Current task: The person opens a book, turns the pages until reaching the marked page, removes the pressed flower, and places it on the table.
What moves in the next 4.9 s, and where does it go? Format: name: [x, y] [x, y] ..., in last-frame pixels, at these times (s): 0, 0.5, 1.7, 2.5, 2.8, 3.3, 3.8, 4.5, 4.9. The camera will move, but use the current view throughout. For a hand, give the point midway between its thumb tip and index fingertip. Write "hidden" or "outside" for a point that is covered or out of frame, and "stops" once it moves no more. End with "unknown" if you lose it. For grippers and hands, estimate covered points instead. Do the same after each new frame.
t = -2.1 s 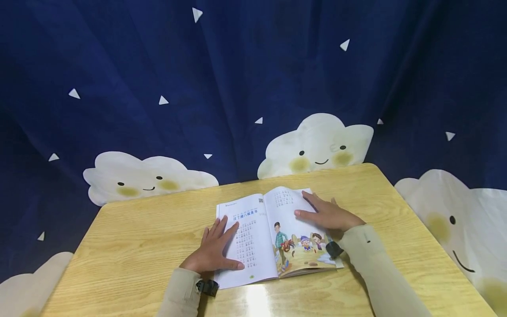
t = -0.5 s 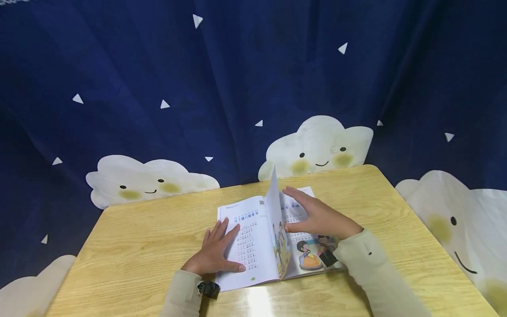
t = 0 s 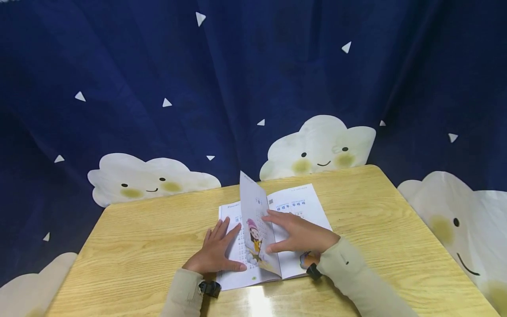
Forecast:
left hand: [246, 244] [240, 243] [242, 230] unknown
right hand: [266, 232] [261, 240] [258, 244] [287, 215] [302, 207] [304, 208] [303, 207] [299, 198] [294, 194]

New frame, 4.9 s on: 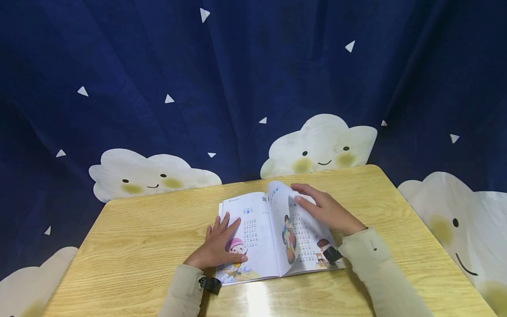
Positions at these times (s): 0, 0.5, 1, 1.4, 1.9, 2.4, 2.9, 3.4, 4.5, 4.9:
right hand: [295, 193] [271, 209] [261, 225] [257, 240] [257, 242] [257, 238] [289, 214] [305, 208] [304, 203] [307, 188]

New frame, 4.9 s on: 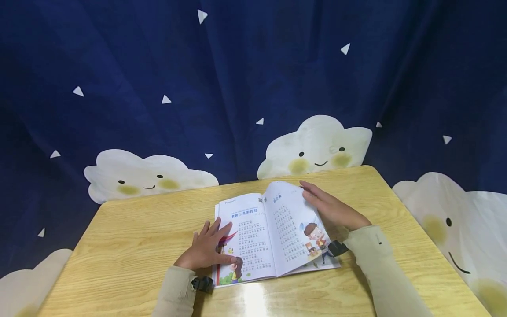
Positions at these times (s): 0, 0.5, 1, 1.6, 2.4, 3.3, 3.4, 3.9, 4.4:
right hand: [304, 188] [290, 195] [264, 211] [250, 229] [248, 236] [307, 228] [310, 230] stops

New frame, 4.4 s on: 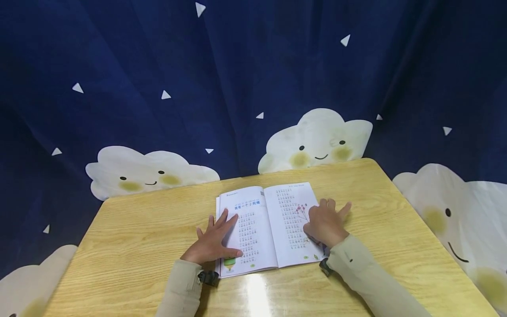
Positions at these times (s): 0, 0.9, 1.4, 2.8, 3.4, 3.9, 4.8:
children's book with yellow cover: [271, 226] [271, 226] [271, 226] [270, 227] [270, 225] [278, 222] [294, 220]
small pink pressed flower: [302, 209] [337, 195] [345, 199] stops
right hand: [315, 224] [344, 213] [354, 215] [307, 215] [307, 216] unknown

